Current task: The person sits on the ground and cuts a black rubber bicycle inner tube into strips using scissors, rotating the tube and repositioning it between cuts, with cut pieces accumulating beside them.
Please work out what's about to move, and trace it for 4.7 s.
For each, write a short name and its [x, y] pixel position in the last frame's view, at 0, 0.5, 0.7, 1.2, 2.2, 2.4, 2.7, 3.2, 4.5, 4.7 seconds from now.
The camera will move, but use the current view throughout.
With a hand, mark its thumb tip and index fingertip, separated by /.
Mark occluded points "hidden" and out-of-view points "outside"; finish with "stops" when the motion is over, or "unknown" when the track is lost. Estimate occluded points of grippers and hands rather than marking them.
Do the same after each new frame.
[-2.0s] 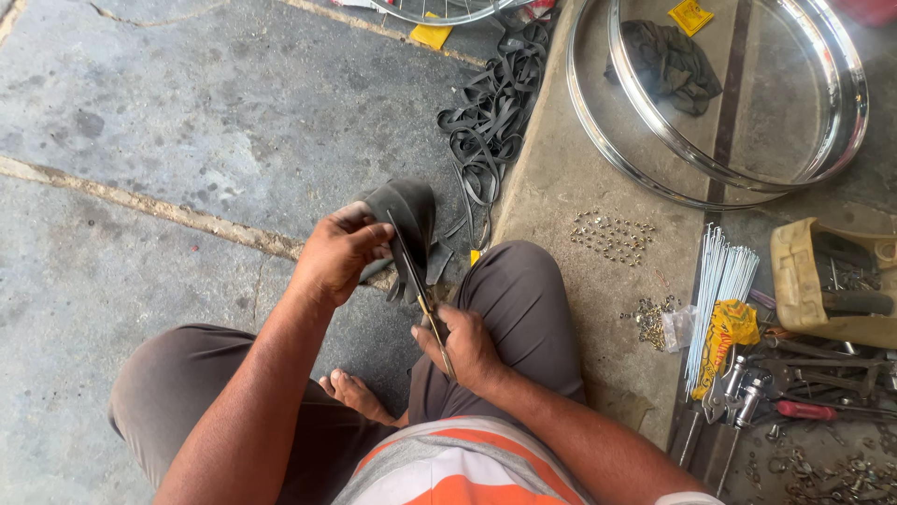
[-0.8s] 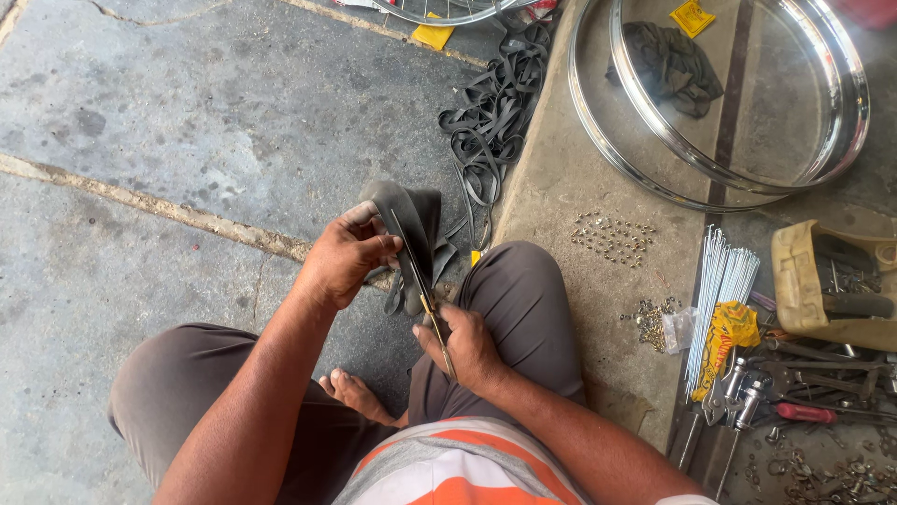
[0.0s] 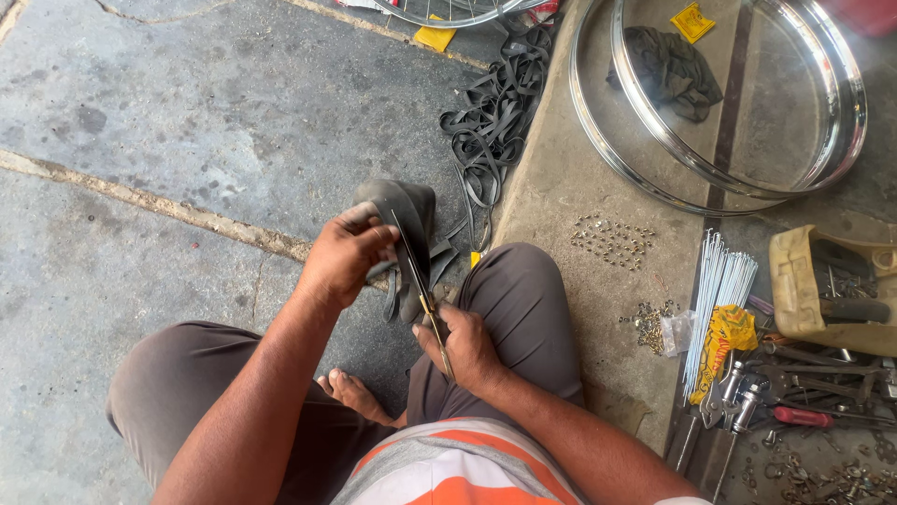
brass-handled scissors: [423, 297] [426, 294] [424, 282] [428, 275] [427, 269] [427, 271] [425, 272] stops
black rubber inner tube: [408, 227] [412, 217] [402, 206] [406, 205] [408, 193] [408, 194] [400, 195] stops
left hand: [393, 232]/[393, 216] [403, 236]/[404, 213] [397, 225]/[396, 201] [401, 221]/[401, 189] [396, 205]/[389, 171] [396, 203]/[390, 172] [390, 205]/[390, 177] [397, 218]/[391, 183] [392, 221]/[393, 188] [385, 213]/[388, 188]
right hand: [415, 329]/[425, 326] [410, 328]/[428, 324] [410, 315]/[423, 309] [411, 308]/[427, 303] [414, 302]/[427, 298] [416, 301]/[429, 300] [417, 303]/[430, 303] [414, 303]/[427, 302] stops

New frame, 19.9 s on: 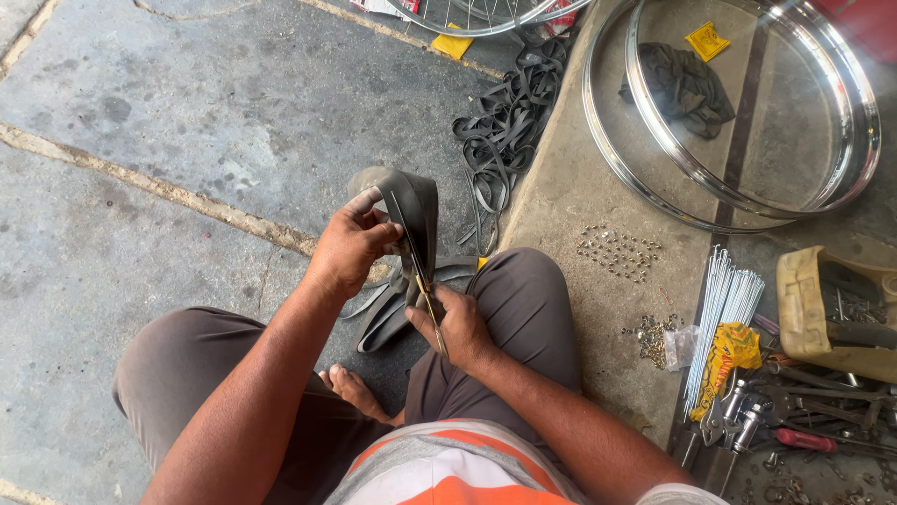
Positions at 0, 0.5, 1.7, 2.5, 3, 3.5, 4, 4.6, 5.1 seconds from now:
black rubber inner tube: [415, 213] [410, 217] [410, 220] [408, 213] [407, 215] [404, 215] stops
left hand: [397, 228]/[395, 189] [387, 219]/[391, 196] [388, 212]/[389, 212] [394, 217]/[400, 220] [386, 205]/[391, 206] [381, 203]/[386, 205] [389, 210]/[397, 212] [383, 204]/[390, 205] [383, 201]/[392, 206]

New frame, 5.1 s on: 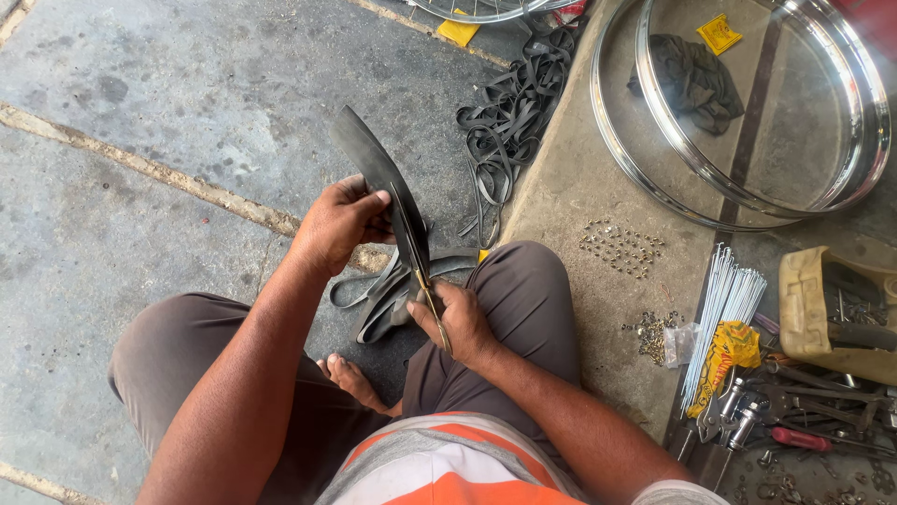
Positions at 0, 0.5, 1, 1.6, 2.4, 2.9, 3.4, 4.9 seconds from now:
black rubber inner tube: [399, 203] [402, 207] [398, 206] [398, 208] [399, 211] [404, 213] [402, 213] [417, 234]

